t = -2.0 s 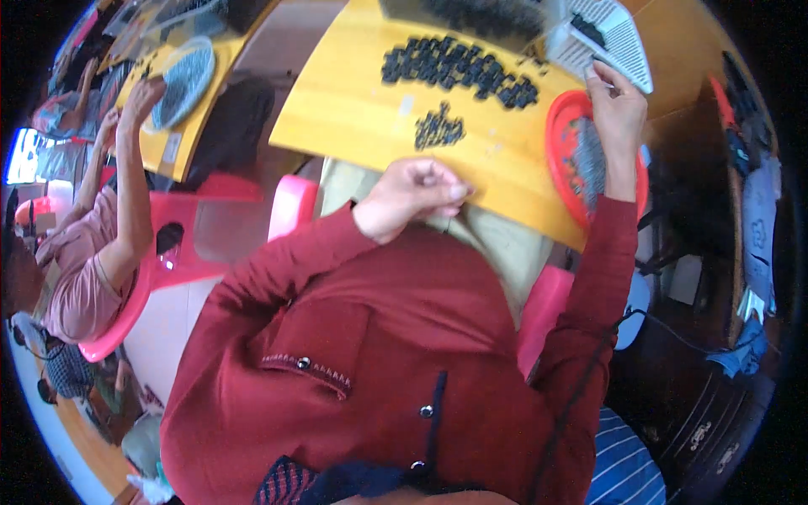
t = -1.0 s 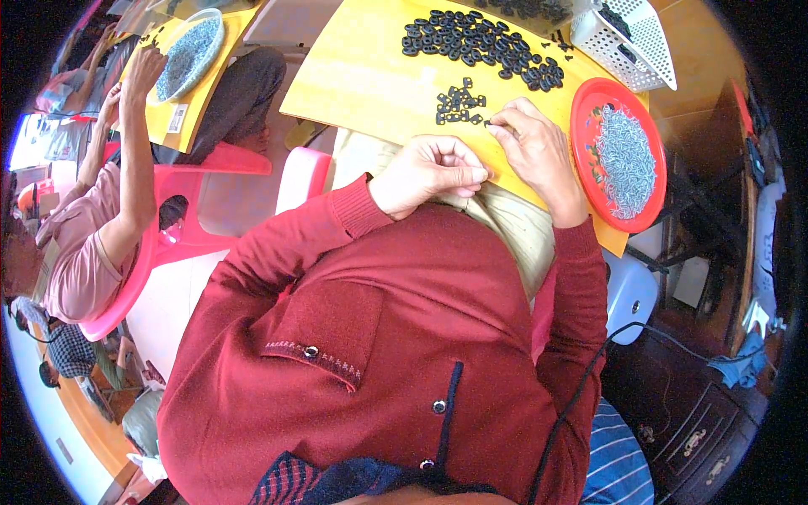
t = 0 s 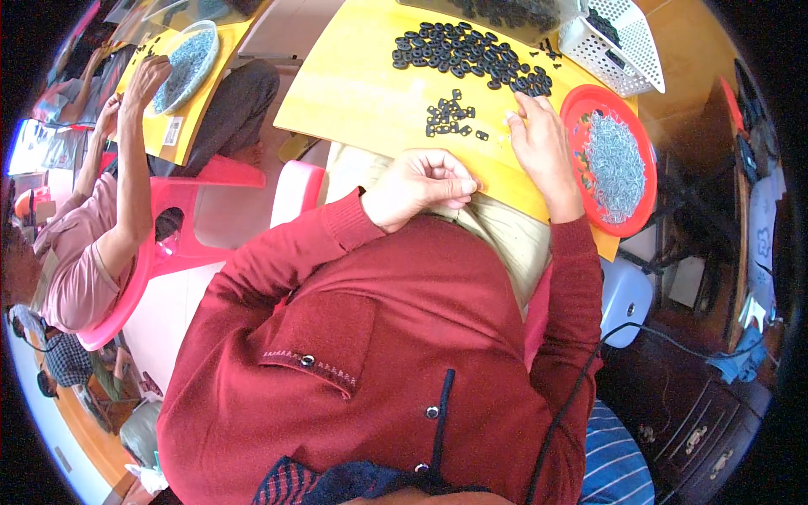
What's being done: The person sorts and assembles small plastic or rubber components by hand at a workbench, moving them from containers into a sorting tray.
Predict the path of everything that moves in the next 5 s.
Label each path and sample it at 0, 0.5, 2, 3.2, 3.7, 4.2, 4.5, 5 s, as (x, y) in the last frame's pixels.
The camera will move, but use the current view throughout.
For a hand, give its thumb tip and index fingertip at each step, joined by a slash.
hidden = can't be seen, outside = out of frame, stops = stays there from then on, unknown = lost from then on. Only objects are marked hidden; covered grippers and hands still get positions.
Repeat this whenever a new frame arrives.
small black square plastic insert: (482, 135) (482, 135) hidden (471, 184) (472, 186) (472, 185) (470, 182) (468, 178)
right hand: (513, 114)/(519, 103) (517, 109)/(525, 96) (476, 184)/(467, 175) (587, 141)/(584, 136) (592, 155)/(592, 152) (585, 151)/(582, 144) stops

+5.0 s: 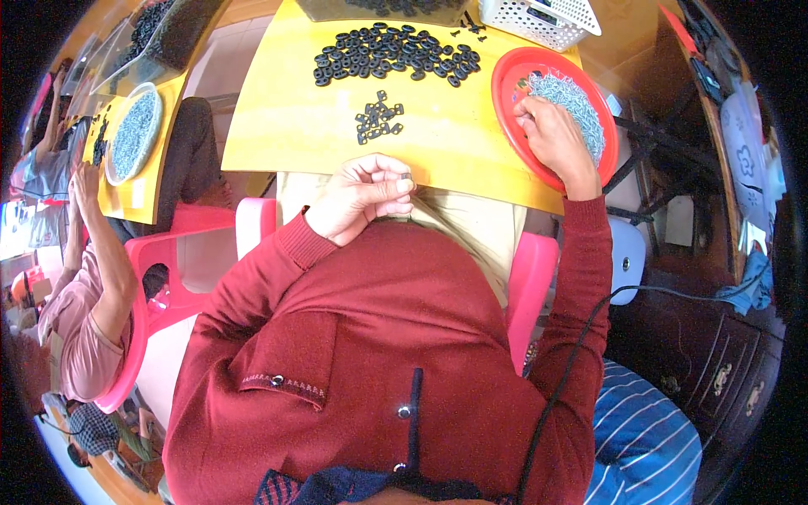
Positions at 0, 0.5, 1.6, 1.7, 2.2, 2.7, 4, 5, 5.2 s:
tiny metal spring: hidden hidden (522, 124) (522, 125) (492, 132) (451, 144) (416, 165) stops
right hand: (527, 119)/(528, 114) (534, 113)/(532, 105) (535, 129)/(528, 124) (536, 132)/(531, 124) (521, 131)/(514, 126) (458, 149)/(454, 146) (424, 163)/(419, 165) unknown

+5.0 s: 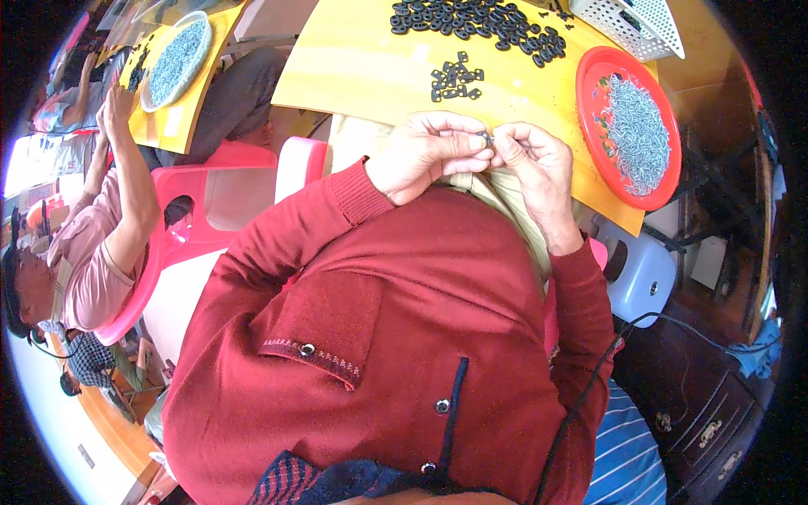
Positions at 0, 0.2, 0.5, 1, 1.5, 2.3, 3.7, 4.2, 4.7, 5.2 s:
black oval plastic housing: hidden hidden hidden hidden hidden hidden (536, 62) (537, 58) (526, 82) (530, 99)
left hand: (472, 140)/(484, 131) (470, 139)/(483, 131) (472, 139)/(484, 131) (473, 141)/(483, 133) (473, 140)/(483, 131) (474, 139)/(481, 130) (469, 137)/(477, 129) (470, 139)/(474, 130) (468, 138)/(472, 129) (465, 132)/(471, 120)

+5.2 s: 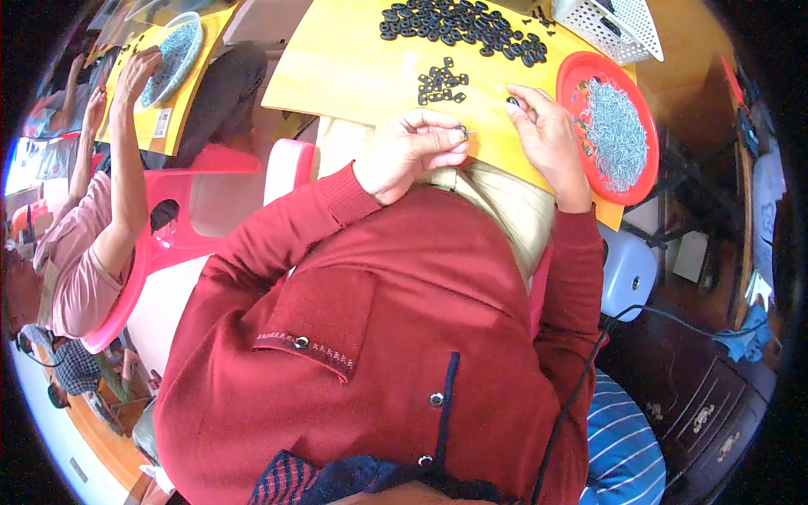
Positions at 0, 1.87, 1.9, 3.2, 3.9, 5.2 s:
black oval plastic housing: (513, 102) (496, 124) (496, 124) (483, 128) (483, 127) (489, 126)
right hand: (513, 107)/(512, 94) (497, 133)/(494, 113) (497, 133)/(494, 113) (485, 141)/(479, 118) (485, 142)/(478, 118) (499, 133)/(498, 122)

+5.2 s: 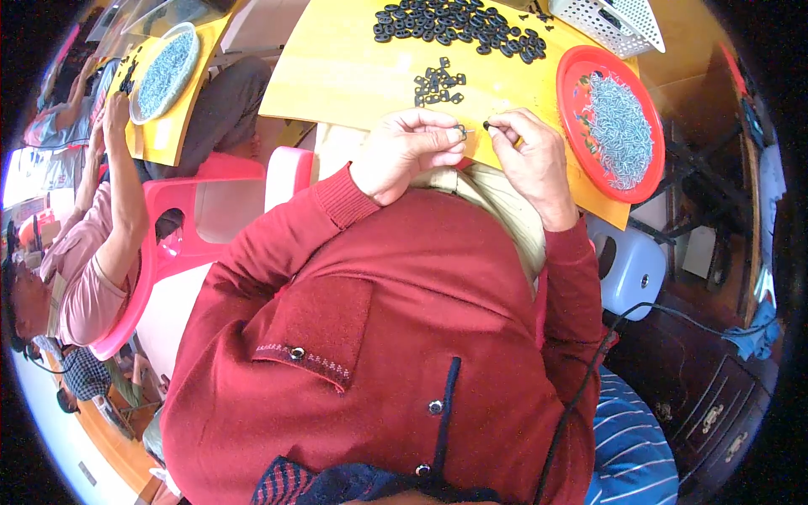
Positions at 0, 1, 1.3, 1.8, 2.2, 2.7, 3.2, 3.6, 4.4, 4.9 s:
black oval plastic housing: (487, 126) (485, 130) (482, 131) (479, 132) (474, 134) (474, 136) (472, 138) (470, 138) (470, 135) (466, 141)
right hand: (498, 133)/(497, 121) (485, 144)/(481, 121) (483, 147)/(479, 122) (481, 147)/(476, 122) (475, 147)/(470, 124) (476, 148)/(469, 126) (474, 152)/(469, 128) (472, 152)/(468, 129) (469, 151)/(465, 125) (465, 157)/(462, 132)

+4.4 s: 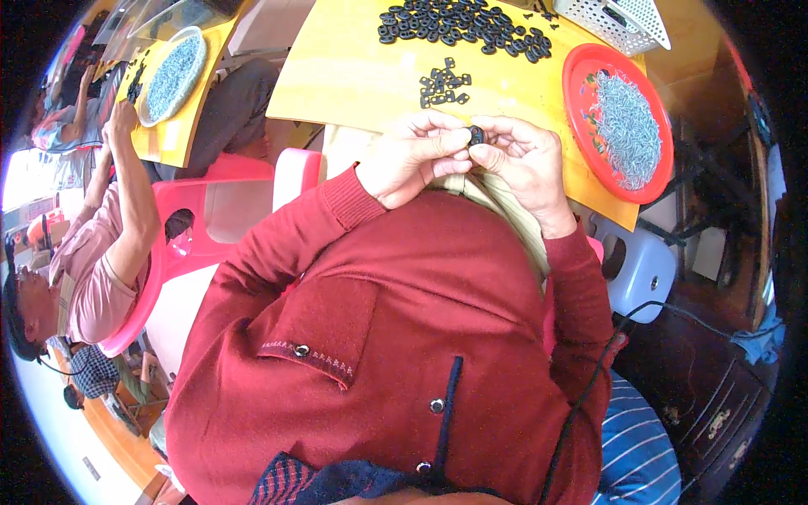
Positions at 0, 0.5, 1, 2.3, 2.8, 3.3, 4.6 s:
small black square plastic insert: (466, 78) (466, 78) (466, 78) (466, 78) (463, 78) (471, 90) (477, 155)
left hand: (455, 135)/(462, 128) (453, 137)/(456, 135) (460, 145)/(456, 142) (476, 157)/(478, 155) (472, 154)/(474, 153) (469, 153)/(474, 153) (467, 145)/(471, 144)
right hand: (476, 151)/(471, 125) (471, 157)/(468, 132) (469, 162)/(466, 136) (520, 89)/(520, 77) (481, 92)/(478, 80) (484, 95)/(484, 88) (492, 159)/(494, 149)

